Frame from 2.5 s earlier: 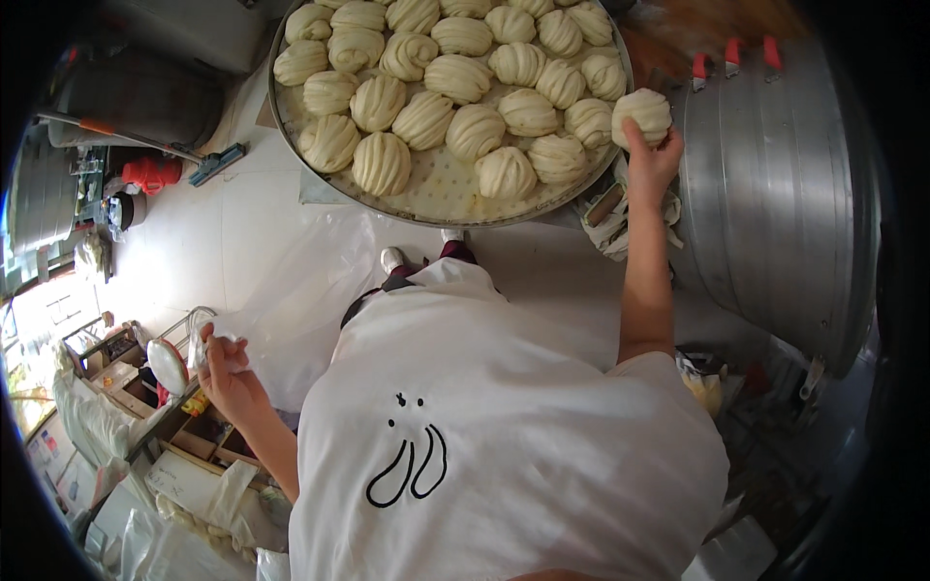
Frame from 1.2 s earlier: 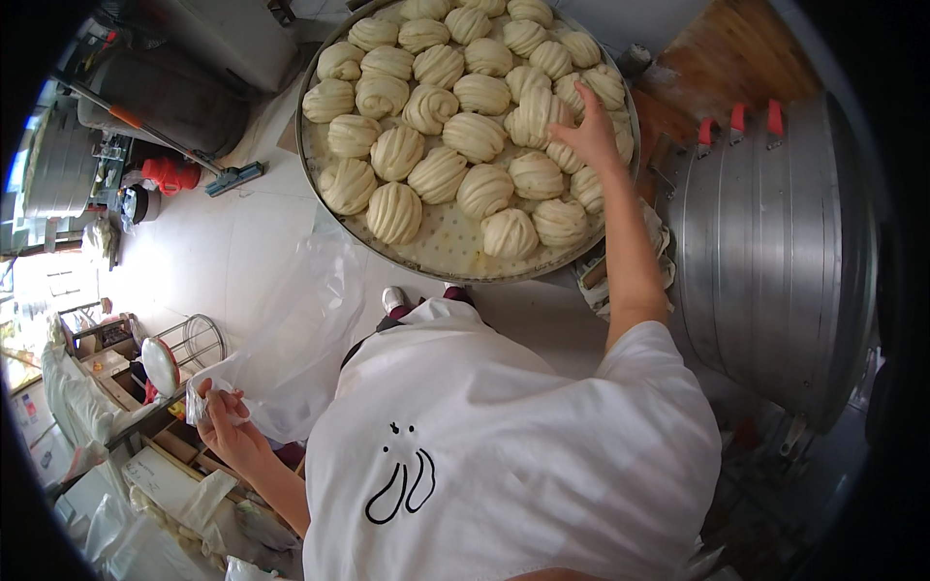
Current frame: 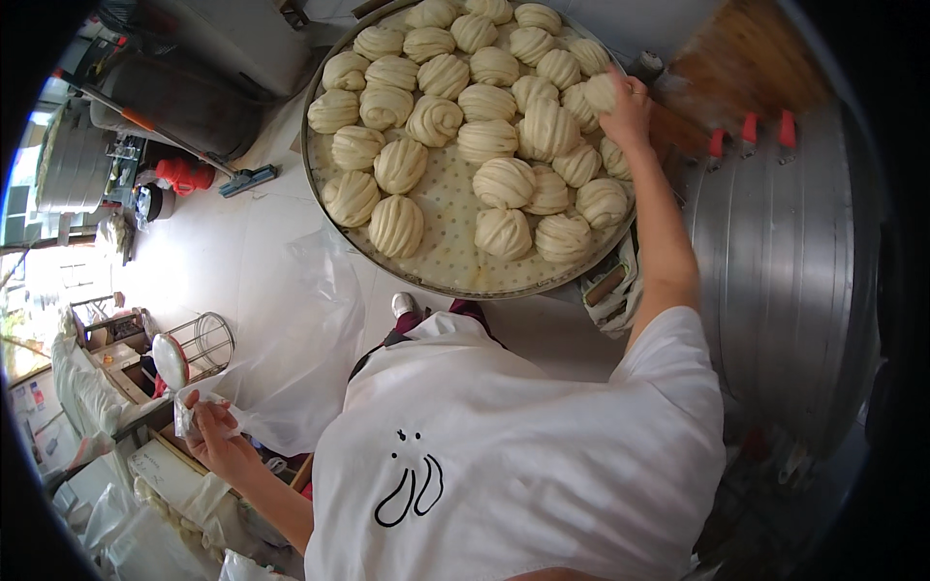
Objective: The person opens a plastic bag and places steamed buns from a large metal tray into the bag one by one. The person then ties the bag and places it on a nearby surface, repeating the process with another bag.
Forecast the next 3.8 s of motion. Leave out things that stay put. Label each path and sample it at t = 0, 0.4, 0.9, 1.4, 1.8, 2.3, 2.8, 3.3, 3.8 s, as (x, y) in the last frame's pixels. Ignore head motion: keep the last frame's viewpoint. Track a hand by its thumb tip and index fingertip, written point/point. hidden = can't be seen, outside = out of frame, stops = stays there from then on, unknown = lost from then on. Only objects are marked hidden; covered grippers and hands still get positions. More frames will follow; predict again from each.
clear plastic bag: (291, 349) (273, 361) (263, 375) (226, 440) (291, 371) (310, 367) (293, 360) (263, 371) (160, 451)
pair of twisted steamed buns: (599, 96) (588, 96) (622, 79) (291, 363) (299, 371) (308, 382) (304, 359) (265, 376) hidden
twisted steamed bun: (395, 227) (395, 227) (395, 227) (395, 227) (395, 227) (395, 220) (398, 212) (364, 211) (252, 393)
twisted steamed bun: (400, 164) (400, 164) (400, 164) (400, 164) (400, 164) (400, 164) (399, 169) (447, 154) (254, 341)
left hand: (198, 405)/(198, 391) (171, 435)/(167, 412) (215, 455)/(201, 410) (221, 498)/(209, 449) (235, 409)/(239, 392) (267, 401)/(276, 397) (263, 399)/(259, 382) (237, 429)/(219, 395) (159, 505)/(144, 420)
right hand: (600, 116)/(604, 74) (587, 105)/(578, 82) (629, 70)/(631, 64) (323, 374)/(275, 345) (411, 202)/(394, 157) (416, 235)/(401, 192) (423, 220)/(404, 183) (444, 152)/(380, 168) (253, 331)/(242, 344)

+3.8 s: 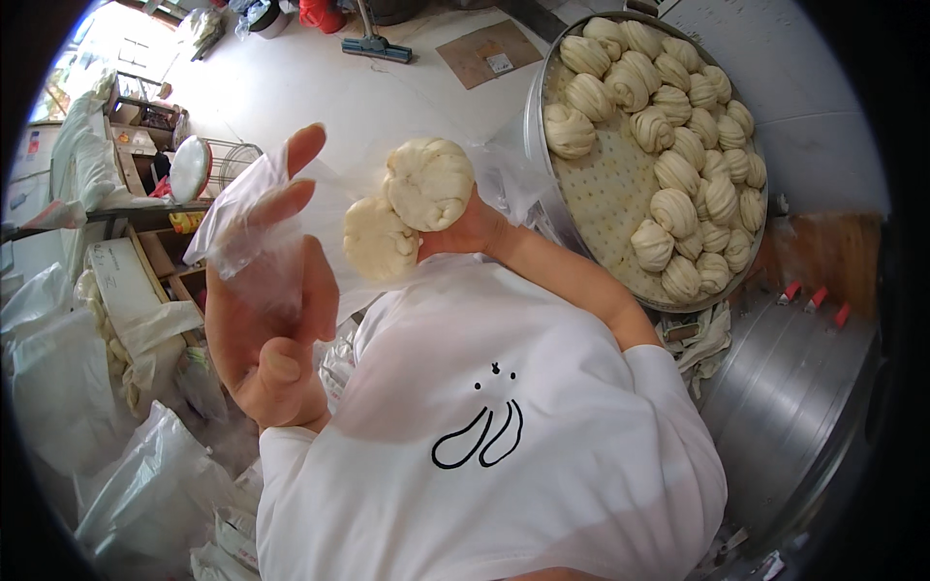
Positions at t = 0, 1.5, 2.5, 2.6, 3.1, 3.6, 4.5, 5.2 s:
clear plastic bag: (349, 225) (675, 236) (696, 240) (706, 239) (760, 246) (709, 203) (684, 212) (739, 227)
pair of twisted steamed buns: hidden hidden (756, 246) (784, 247) (667, 197) hidden hidden hidden
cluster of steamed buns: hidden hidden hidden hidden (801, 197) (801, 197) (722, 132) (736, 187)
left hand: (295, 353)/(295, 159) (600, 261)/(593, 137) (712, 215)/(655, 77) (736, 218)/(664, 70) (811, 333)/(747, 162) (645, 34)/outside (665, 322)/(671, 175) (739, 271)/(704, 142)
right hand: (437, 172)/(393, 177) (737, 241)/(748, 222) (754, 248)/(772, 242) (784, 259)/(795, 247) (653, 242)/(692, 159) (731, 261)/(736, 233) (713, 137)/(735, 135) (762, 203)/(750, 191)

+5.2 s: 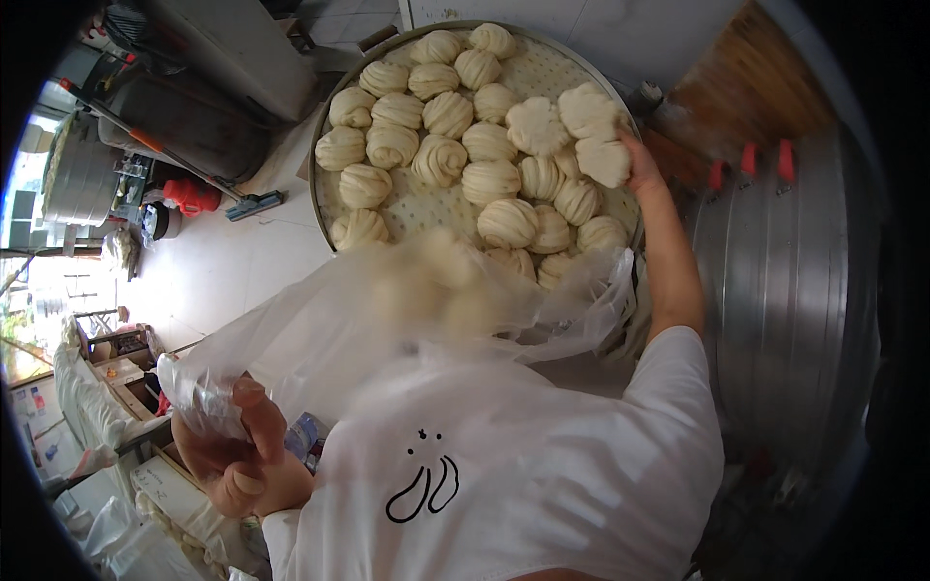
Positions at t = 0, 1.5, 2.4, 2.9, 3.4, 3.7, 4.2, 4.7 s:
clear plastic bag: (400, 320) (373, 305) (370, 310) (377, 271) (373, 262) (372, 262) (372, 274) (371, 287)
twisted steamed bun: (477, 68) (477, 68) (477, 68) (475, 68) (507, 59) (516, 81) (522, 77) (367, 275)
twisted steamed bun: (496, 103) (496, 103) (496, 103) (496, 103) (496, 103) (496, 103) (449, 145) (368, 229)
left hand: (248, 476)/(225, 363) (202, 443)/(201, 294) (183, 480)/(213, 334) (239, 511)/(218, 374) (234, 498)/(214, 372) (237, 505)/(216, 367) (216, 486)/(204, 338) (199, 414)/(256, 248)
right hand: (611, 122)/(594, 119) (550, 131)/(569, 98) (552, 309)/(513, 287) (477, 88)/(487, 56) (508, 54)/(516, 55) (518, 100)/(518, 63) (523, 91)/(528, 66) (420, 293)/(376, 250)

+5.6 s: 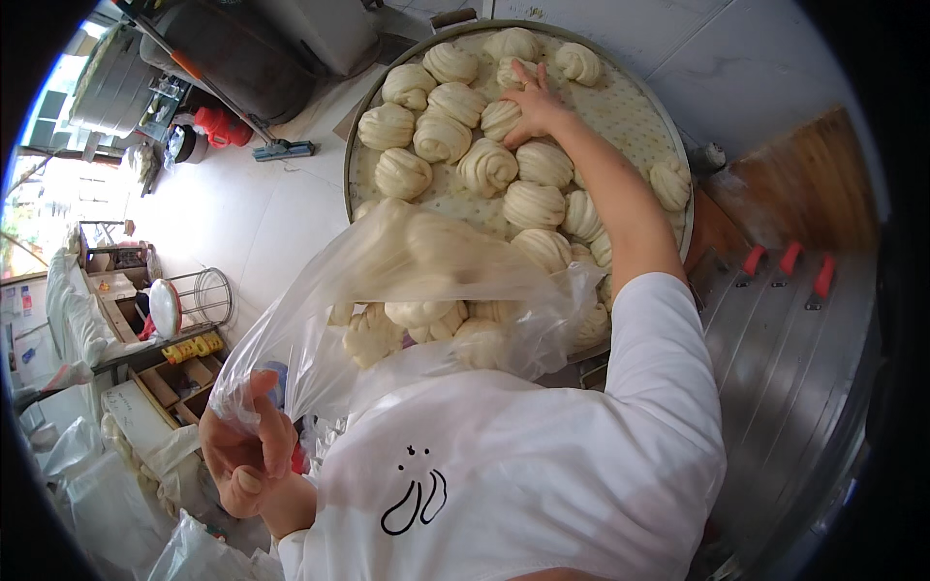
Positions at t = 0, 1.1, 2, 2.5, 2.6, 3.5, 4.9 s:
clear plastic bag: (414, 298) (414, 315) (401, 322) (428, 323) (431, 322) (440, 327) (415, 358)
twisted steamed bun: (541, 250) (541, 250) (541, 250) (541, 250) (541, 250) (541, 250) (600, 165)
twisted steamed bun: (533, 205) (533, 205) (533, 205) (533, 205) (533, 205) (533, 205) (558, 136)
twisted steamed bun: (501, 119) (552, 114) (434, 298) hidden hidden hidden hidden
twisted steamed bun: (543, 163) (543, 150) (386, 325) hidden hidden hidden hidden
twisted steamed bun: (583, 215) (583, 215) (583, 215) (582, 210) (578, 208) (583, 194) (591, 197)
left hand: (244, 484)/(259, 363) (252, 479)/(275, 345) (162, 391)/(236, 244) (222, 478)/(239, 336) (227, 479)/(242, 338) (236, 482)/(253, 339) (242, 465)/(271, 297)
right hand: (514, 141)/(504, 96) (560, 172)/(549, 127) (441, 327)/(420, 291) (586, 224)/(595, 185) (583, 225)/(590, 184) (563, 213)/(591, 179) (599, 170)/(580, 135)

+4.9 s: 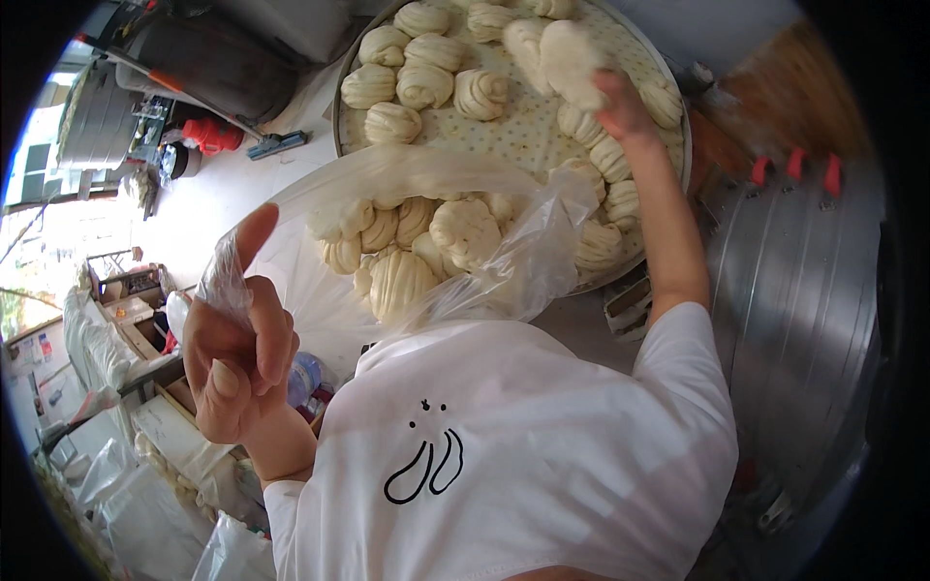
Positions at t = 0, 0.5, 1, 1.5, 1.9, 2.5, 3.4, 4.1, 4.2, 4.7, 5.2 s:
clear plastic bag: (407, 247) (429, 241) (421, 256) (426, 262) (423, 261) (390, 268) (380, 236) (382, 188) (378, 188) (410, 198) (438, 195)
pair of twisted steamed buns: hidden hidden (616, 224) (616, 224) (617, 213) (626, 158) (442, 214) hidden hidden hidden hidden
left hand: (215, 370)/(259, 219) (150, 321)/(195, 205) (135, 384)/(146, 282) (166, 406)/(175, 297) (180, 416)/(189, 289) (195, 417)/(211, 264) (153, 298)/(206, 214) (217, 399)/(234, 280) (222, 398)/(236, 281) (222, 407)/(222, 295) (192, 387)/(200, 248)
right hand: (579, 78)/(556, 54) (527, 221)/(543, 187) (516, 328)/(506, 320) (616, 231)/(625, 216) (594, 238)/(615, 197) (630, 152)/(623, 117) (525, 222)/(520, 200) (501, 37)/(501, 43) (464, 48)/(467, 44) (468, 84)/(476, 55) (607, 102)/(602, 86)

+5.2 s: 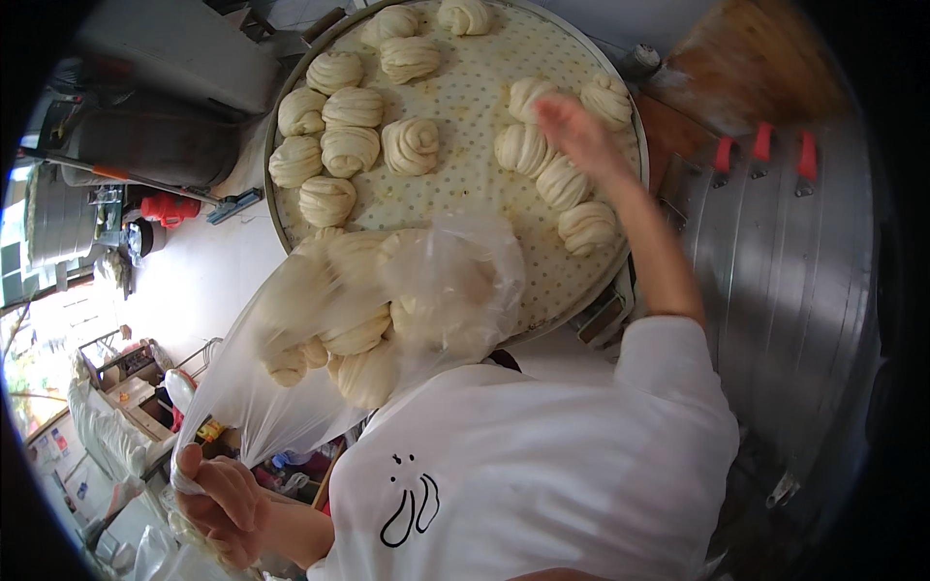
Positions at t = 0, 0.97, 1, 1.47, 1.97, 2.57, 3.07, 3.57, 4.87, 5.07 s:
clear plastic bag: (371, 320) (273, 465) (273, 466) (273, 490) (272, 477) (301, 444) (397, 402) (348, 400) (260, 361) (249, 377)
twisted steamed bun: (327, 200) (327, 200) (327, 200) (322, 200) (342, 215) (618, 210) (594, 188) (437, 110) hidden hidden
twisted steamed bun: (334, 73) (334, 73) (334, 73) (334, 73) (334, 73) (334, 73) (334, 73) (334, 73) (336, 72) (346, 49)
right hand: (544, 132)/(536, 110) (464, 333)/(445, 328) (458, 308)/(443, 304) (333, 211)/(328, 179) (340, 230)/(345, 200) (632, 211)/(637, 188) (586, 196)/(608, 159) (437, 117)/(429, 77) (363, 80)/(333, 58) (368, 62)/(351, 36)

